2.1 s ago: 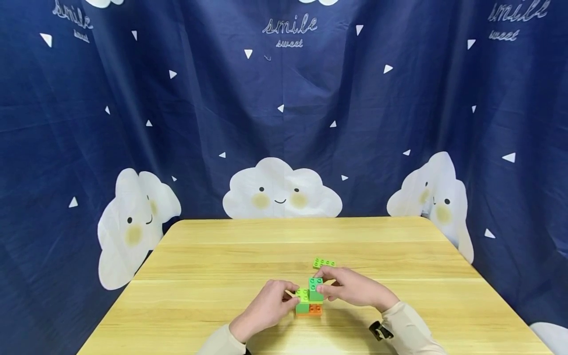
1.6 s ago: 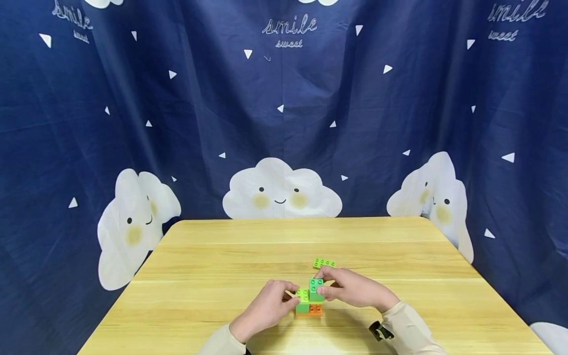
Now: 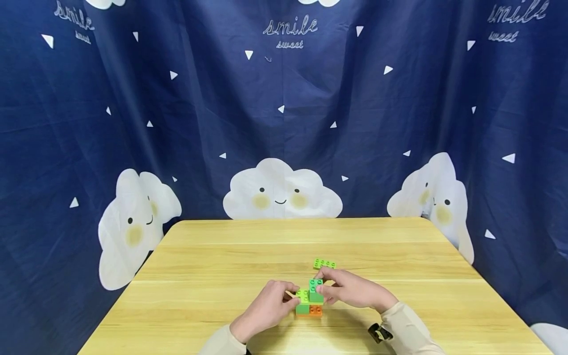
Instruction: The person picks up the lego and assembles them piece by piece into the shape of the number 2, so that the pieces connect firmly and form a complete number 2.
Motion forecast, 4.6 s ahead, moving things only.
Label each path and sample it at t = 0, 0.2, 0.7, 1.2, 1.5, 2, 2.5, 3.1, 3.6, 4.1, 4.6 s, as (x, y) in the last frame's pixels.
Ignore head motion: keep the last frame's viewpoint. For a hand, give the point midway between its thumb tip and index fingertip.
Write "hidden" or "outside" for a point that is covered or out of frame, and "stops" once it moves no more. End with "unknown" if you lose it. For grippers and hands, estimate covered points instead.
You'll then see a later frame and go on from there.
right hand: (314, 290) (315, 290) (316, 289) (317, 289) (317, 289) (317, 290) (317, 289) (316, 288) (316, 278) (323, 263) (329, 257)

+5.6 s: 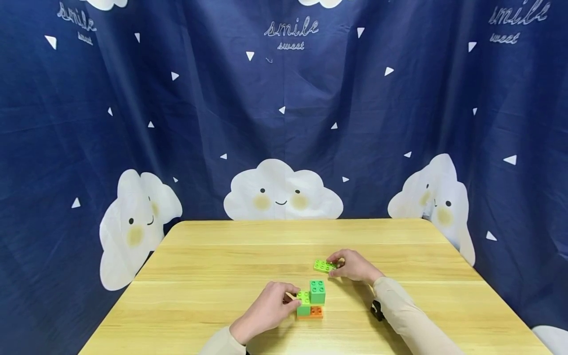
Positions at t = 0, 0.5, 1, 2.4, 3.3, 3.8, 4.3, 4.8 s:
flat lime green lego plate: (326, 266) (326, 266) (327, 269) (320, 264) (315, 268) (313, 273) (312, 278) (311, 280)
left hand: (302, 301) (302, 302) (303, 298) (296, 279) (297, 273) (301, 277) (301, 282) (301, 284)
right hand: (327, 271) (328, 272) (329, 272) (322, 267) (319, 272) (316, 278) (315, 282) (315, 284)

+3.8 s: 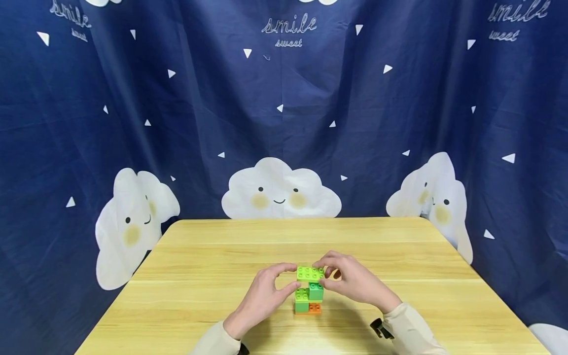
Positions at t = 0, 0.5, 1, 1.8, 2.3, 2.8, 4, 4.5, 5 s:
left hand: (298, 277) (299, 281) (299, 283) (300, 302) (299, 304) (298, 283) (300, 286) (300, 286) (299, 281)

